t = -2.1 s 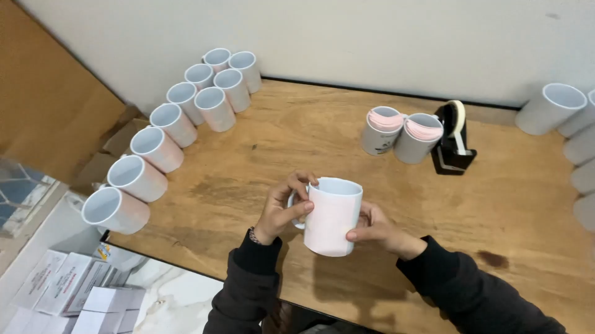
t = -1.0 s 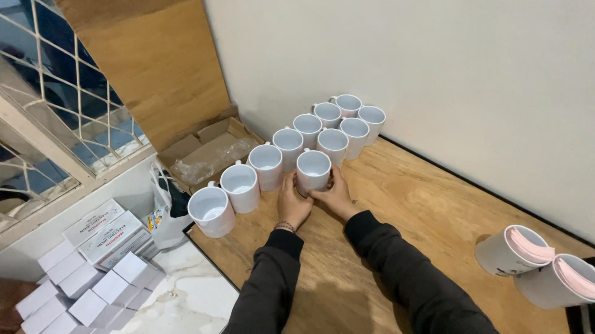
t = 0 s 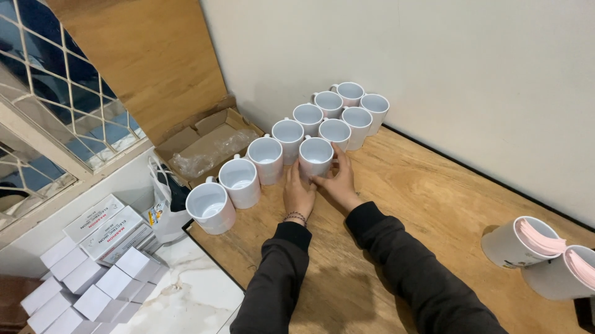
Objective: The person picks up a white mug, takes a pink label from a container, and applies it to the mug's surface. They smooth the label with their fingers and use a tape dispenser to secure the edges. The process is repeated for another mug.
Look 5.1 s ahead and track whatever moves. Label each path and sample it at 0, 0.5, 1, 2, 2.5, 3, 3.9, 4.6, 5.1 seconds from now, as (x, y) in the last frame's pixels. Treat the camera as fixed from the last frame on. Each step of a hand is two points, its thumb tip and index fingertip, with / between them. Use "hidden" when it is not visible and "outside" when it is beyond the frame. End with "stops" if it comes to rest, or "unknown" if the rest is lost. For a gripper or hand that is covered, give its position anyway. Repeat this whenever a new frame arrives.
white mug wrapped in pink paper: (316, 157) (318, 159) (337, 172) stops
white mug: outside outside outside (566, 252) outside outside outside outside outside
left hand: (312, 185)/(298, 160) (316, 183)/(299, 160) (354, 223)/(335, 206) (497, 236)/(456, 203) (519, 235)/(467, 205) outside outside/(516, 320) outside/(509, 318) outside/(521, 324)
right hand: (312, 176)/(334, 140) (315, 180)/(345, 147) (365, 231)/(371, 200) (457, 230)/(471, 217) (488, 226)/(481, 214) outside (522, 267)/(551, 234) (512, 270)/(560, 241) (514, 270)/(562, 239)

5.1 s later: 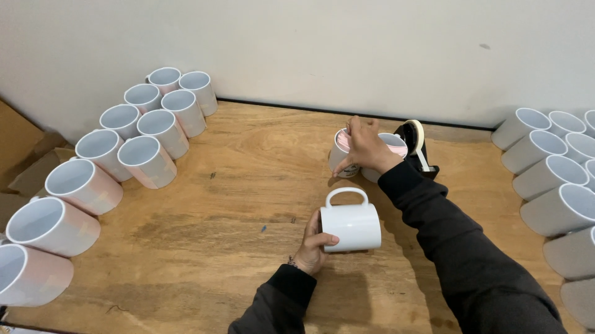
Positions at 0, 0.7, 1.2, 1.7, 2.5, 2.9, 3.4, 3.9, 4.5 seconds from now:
right hand: (332, 174)/(349, 134) (347, 133)/(346, 139) (346, 145)/(347, 142) (351, 164)/(348, 147) (361, 166)/(350, 145) (345, 139)/(346, 141) stops

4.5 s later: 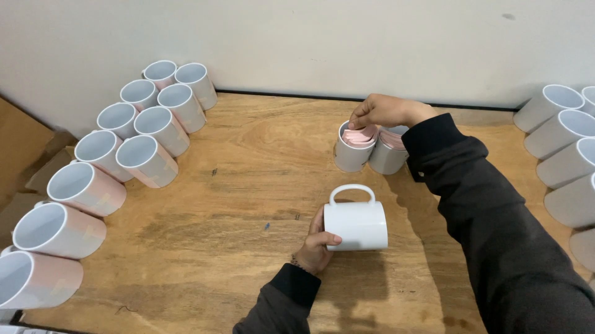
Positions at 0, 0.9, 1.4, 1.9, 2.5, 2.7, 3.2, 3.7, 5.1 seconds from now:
white mug: (355, 225) (355, 226) (355, 226) (355, 227) (355, 226) (356, 229) (372, 245) (398, 265) (407, 269)
pink paper label: hidden (353, 125) (356, 131) (357, 123) (376, 117) (401, 132) (435, 230) (427, 292) (410, 278)
left hand: (344, 242)/(342, 208) (342, 241)/(341, 209) (343, 243)/(341, 209) (342, 243)/(342, 211) (340, 243)/(342, 207) (342, 245)/(345, 204) (360, 259)/(361, 218) (379, 270)/(379, 240) (391, 282)/(375, 243)
right hand: (350, 126)/(350, 133) (356, 125)/(349, 107) (357, 128)/(355, 124) (367, 124)/(365, 118) (382, 110)/(384, 92) (415, 106)/(404, 105) (427, 198)/(427, 187) (405, 274)/(413, 256) (439, 260)/(439, 250)

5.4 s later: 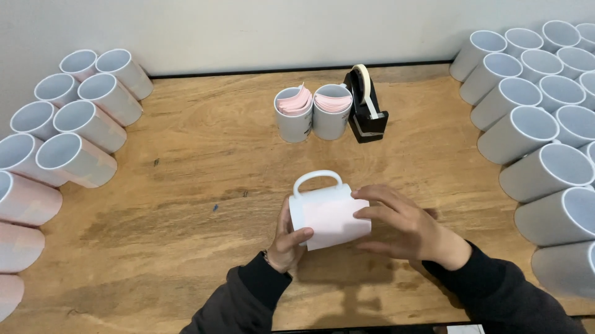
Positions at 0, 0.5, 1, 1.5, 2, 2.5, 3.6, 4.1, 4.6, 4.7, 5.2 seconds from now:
white mug: (329, 216) (333, 219) (332, 227) (349, 225) (357, 229) (359, 224) (362, 229) (361, 226) (360, 224) (360, 224) (356, 230)
pink paper label: (336, 223) (338, 226) (337, 233) (350, 234) (358, 238) (360, 233) (364, 238) (362, 237) (362, 233) (362, 233) (358, 240)
left hand: (315, 230)/(308, 197) (317, 240)/(312, 200) (313, 246)/(312, 196) (327, 243)/(320, 212) (338, 259)/(330, 229) (337, 252)/(332, 228) (343, 263)/(337, 237) (343, 261)/(334, 233) (343, 258)/(333, 230) (343, 258)/(334, 230) (333, 245)/(335, 205)
right hand: (354, 243)/(354, 217) (353, 235)/(348, 207) (359, 256)/(358, 209) (365, 254)/(372, 211) (390, 259)/(385, 222) (389, 247)/(390, 230) (392, 252)/(398, 227) (387, 253)/(395, 224) (385, 253)/(392, 221) (385, 252)/(392, 220) (383, 254)/(387, 224)

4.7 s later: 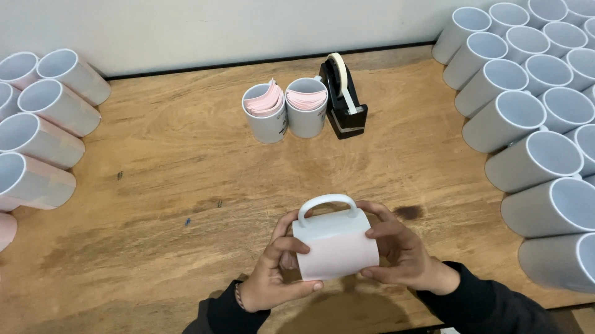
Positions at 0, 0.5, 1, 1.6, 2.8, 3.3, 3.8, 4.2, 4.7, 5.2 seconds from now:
white mug: (336, 244) (331, 250) (327, 251) (325, 249) (325, 254) (326, 256) (323, 256) (322, 254) (328, 248) (331, 250)
pink paper label: (337, 254) (334, 262) (330, 263) (327, 261) (328, 266) (327, 268) (324, 268) (323, 264) (329, 255) (331, 256)
left hand: (318, 283)/(306, 254) (307, 269)/(310, 220) (308, 268)/(310, 225) (303, 261)/(310, 223) (304, 273)/(308, 225) (303, 274)/(307, 227) (298, 265)/(311, 228) (298, 260)/(312, 232) (292, 251)/(274, 212) (310, 286)/(302, 238)
right hand: (364, 272)/(369, 240) (361, 276)/(364, 244) (355, 275)/(359, 245) (354, 273)/(360, 236) (355, 282)/(358, 250) (354, 287)/(359, 253) (359, 291)/(362, 241) (355, 284)/(357, 241) (362, 275)/(359, 234) (363, 280)/(361, 233)

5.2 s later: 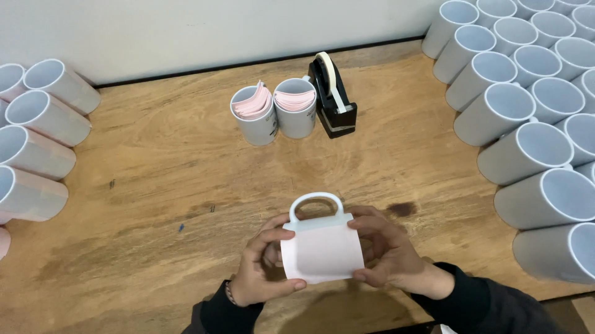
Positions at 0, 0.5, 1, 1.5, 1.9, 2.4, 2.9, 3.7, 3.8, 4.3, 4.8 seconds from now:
white mug: (322, 248) (323, 248) (324, 248) (328, 248) (330, 260) (314, 258) (305, 258) stops
pink paper label: (323, 253) (323, 255) (325, 255) (329, 256) (333, 270) (318, 267) (309, 266) stops
small piece of tape: hidden hidden hidden hidden hidden hidden hidden hidden hidden (345, 122) (338, 137)
left hand: (302, 284)/(293, 237) (301, 282)/(295, 234) (305, 285)/(295, 236) (308, 283)/(300, 244) (313, 304)/(301, 264) (301, 303)/(281, 260) (295, 301)/(270, 261) (294, 301)/(271, 261) (292, 301)/(270, 260) (291, 303)/(268, 264) (293, 300)/(273, 262)
right hand: (355, 276)/(352, 229) (357, 280)/(354, 231) (361, 280)/(354, 230) (361, 281)/(360, 232) (367, 292)/(364, 244) (372, 198)/(358, 166) (349, 100)/(346, 107) (347, 112)/(349, 115) (347, 114)/(347, 118) (346, 118)/(348, 126) (342, 136)/(339, 139)

